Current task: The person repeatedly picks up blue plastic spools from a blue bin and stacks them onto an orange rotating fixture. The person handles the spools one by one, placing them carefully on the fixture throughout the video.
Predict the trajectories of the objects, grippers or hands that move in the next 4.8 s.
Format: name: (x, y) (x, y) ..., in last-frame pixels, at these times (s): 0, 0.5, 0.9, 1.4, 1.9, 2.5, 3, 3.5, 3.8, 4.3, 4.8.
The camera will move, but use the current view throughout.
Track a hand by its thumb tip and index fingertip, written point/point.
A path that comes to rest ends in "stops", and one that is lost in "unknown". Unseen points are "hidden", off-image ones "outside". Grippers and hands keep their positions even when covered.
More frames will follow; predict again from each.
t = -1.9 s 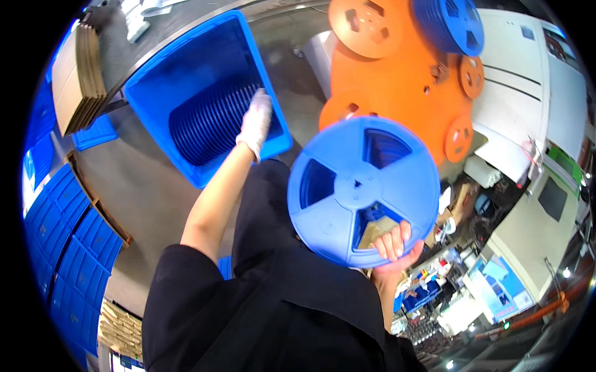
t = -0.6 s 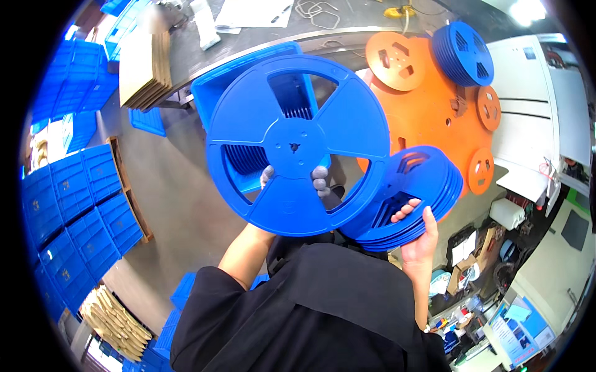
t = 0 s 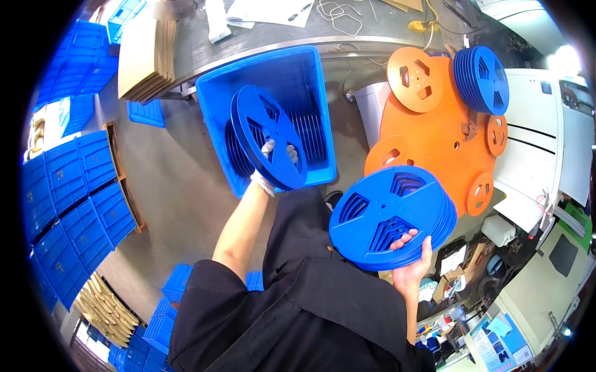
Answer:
stack of blue plastic spools: (391, 216) (390, 215) (404, 204) (404, 226) (428, 254) (408, 226) (386, 213) (388, 211) (407, 202) (419, 208) (443, 235)
blue plastic spool: (269, 138) (300, 107) hidden hidden hidden hidden hidden hidden hidden hidden hidden
blue plastic spool: hidden hidden hidden hidden (377, 214) (309, 167) (276, 120) (287, 114) hidden hidden hidden
left hand: (274, 140)/(282, 146) (291, 108)/(303, 113) (296, 134)/(297, 135) (356, 175)/(351, 155) (368, 228)/(373, 189) (284, 185)/(336, 185) (275, 124)/(286, 130) (288, 139)/(289, 127) (266, 165)/(271, 153) (434, 262)/(455, 231) (407, 239)/(405, 193)
right hand: (432, 236)/(414, 231) (423, 242)/(405, 240) (453, 259)/(431, 254) (451, 284)/(430, 281) (421, 290)/(405, 256) (455, 249)/(437, 242) (437, 237)/(414, 230) (441, 238)/(417, 231) (459, 248)/(434, 240) (471, 275)/(445, 273) (462, 292)/(432, 274)

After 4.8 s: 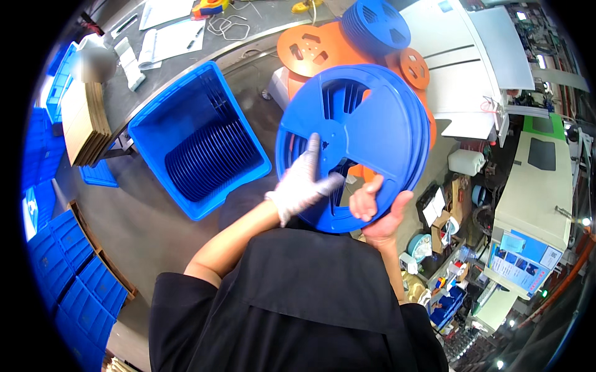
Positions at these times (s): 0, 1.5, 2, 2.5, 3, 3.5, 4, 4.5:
stack of blue plastic spools: (354, 146) (365, 129) (307, 163) (308, 172) (301, 168) (296, 158) stops
blue plastic spool: hidden (180, 135) (196, 124) (213, 110) (212, 107) (209, 102) (208, 111) (210, 104)
left hand: (334, 176)/(312, 136) (179, 141)/(203, 125) (197, 126)/(206, 127) (209, 112)/(213, 118) (216, 112)/(214, 111) (209, 113)/(208, 110) (211, 117)/(207, 112) (213, 108)/(208, 106)
right hand: (413, 195)/(367, 191) (449, 184)/(430, 190) (371, 164)/(347, 173) (363, 170)/(339, 178) (353, 166)/(330, 176) (355, 159)/(327, 168) (352, 155)/(326, 166) (352, 155)/(326, 165)

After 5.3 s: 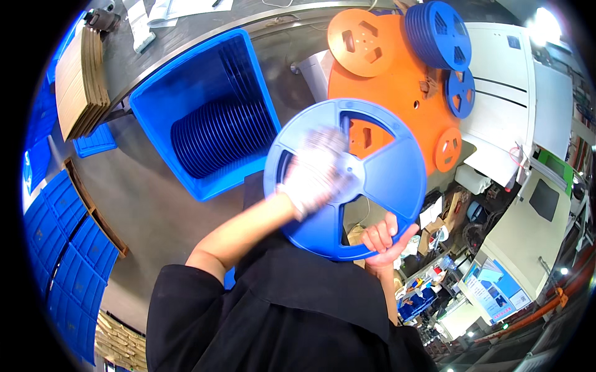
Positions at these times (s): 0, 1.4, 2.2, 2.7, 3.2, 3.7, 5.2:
stack of blue plastic spools: (348, 177) (449, 190) (360, 223) (331, 196) (346, 151) (451, 164) (229, 173)
blue plastic spool: hidden (236, 184) (347, 225) (323, 200) (288, 174) (237, 184) (228, 187)
left hand: (345, 173)/(343, 142) (218, 219)/(270, 190) (335, 246)/(363, 240) (302, 219)/(340, 215) (297, 190)/(334, 173) (246, 211)/(293, 181) (226, 225)/(295, 158)
right hand: (420, 226)/(392, 233) (466, 262)/(458, 247) (365, 198)/(426, 167) (431, 181)/(458, 165) (429, 204)/(424, 194) (482, 261)/(482, 243) (298, 254)/(308, 202)

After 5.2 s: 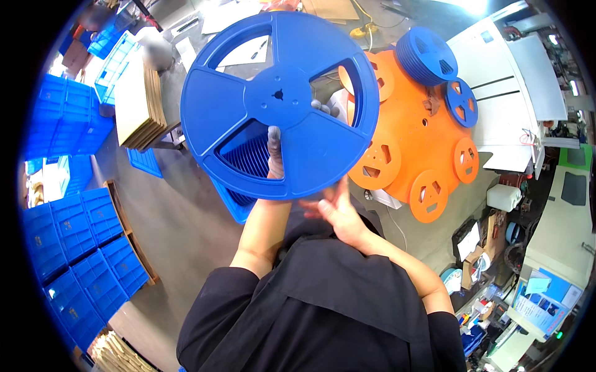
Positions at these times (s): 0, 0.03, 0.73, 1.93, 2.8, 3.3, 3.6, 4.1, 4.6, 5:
stack of blue plastic spools: (278, 100) (276, 99) (245, 151) (256, 132) hidden hidden hidden hidden hidden hidden
stack of blue plastic spools: (426, 56) (426, 56) (426, 56) (426, 56) (426, 56) (426, 56) (428, 59) (429, 63) (413, 98) (374, 157)
blue plastic spool: (277, 110) (274, 108) (237, 155) (247, 135) hidden hidden hidden hidden hidden hidden
left hand: (272, 129)/(315, 102) (269, 127)/(311, 99) (251, 158)/(258, 155) (260, 135)/(260, 135) (257, 180)/(260, 184) (268, 195)/(273, 194) (290, 224)/(289, 226) (293, 220)/(290, 221) (292, 206)/(291, 200) (276, 198)/(274, 197)
right hand: (324, 198)/(332, 167) (319, 205)/(324, 171) (351, 199)/(351, 196) (357, 208)/(356, 209) (349, 194)/(348, 192) (401, 80)/(407, 81) (401, 52)/(408, 55) (394, 67)/(401, 64) (396, 128)/(396, 119) (355, 188)/(353, 182)

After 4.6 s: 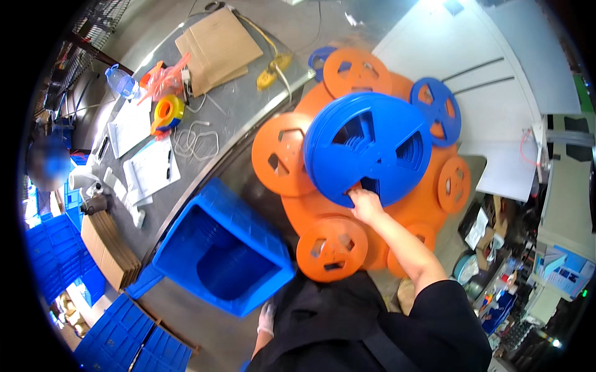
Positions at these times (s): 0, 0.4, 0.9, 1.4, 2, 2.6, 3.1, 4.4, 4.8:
stack of blue plastic spools: (368, 149) (336, 242) (326, 239) (329, 239) (339, 239) (302, 315) (304, 325) (333, 314) (339, 312)
blue plastic spool: hidden hidden hidden hidden hidden hidden hidden (238, 320) (222, 330)
left hand: (272, 308)/(270, 300) (256, 308)/(255, 302) (239, 307)/(239, 301) (242, 310)/(240, 302) (252, 314)/(250, 306) (210, 307)/(207, 293) outside (252, 353)/(250, 347) (236, 360)/(232, 349)
right hand: (352, 206)/(350, 194) (323, 282)/(320, 275) (315, 279)/(312, 272) (316, 284)/(312, 270) (318, 286)/(318, 272) outside/(360, 367) outside (372, 355)/(349, 343) (378, 352)/(359, 345)

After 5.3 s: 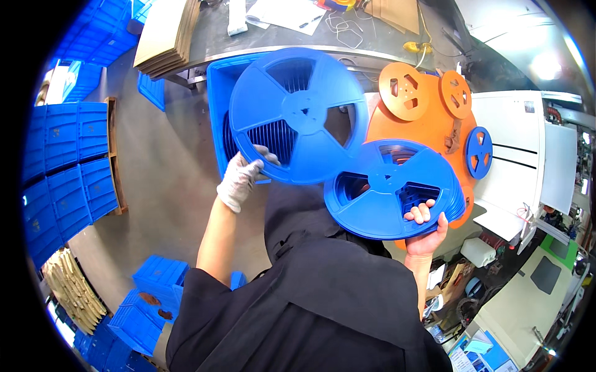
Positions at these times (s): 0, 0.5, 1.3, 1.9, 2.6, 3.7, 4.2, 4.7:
stack of blue plastic spools: (393, 189) (395, 192) (402, 190) (401, 189) (394, 184) (390, 183) (408, 165) (403, 172)
blue plastic spool: (300, 114) (274, 104) hidden hidden hidden hidden hidden hidden
blue plastic spool: hidden hidden hidden hidden (290, 116) (271, 105) (364, 139) (366, 153)
left hand: (263, 161)/(265, 150) (272, 125)/(270, 120) (321, 120)/(316, 101) (348, 184)/(347, 159) (271, 128)/(308, 127) (259, 113)/(286, 111) (335, 137)/(374, 147) (297, 140)/(293, 130)
right hand: (443, 215)/(432, 202) (439, 222)/(428, 210) (449, 246)/(435, 238) (442, 229)/(426, 221) (421, 207)/(409, 198) (427, 207)/(414, 197) (440, 209)/(412, 178) (423, 212)/(415, 201)

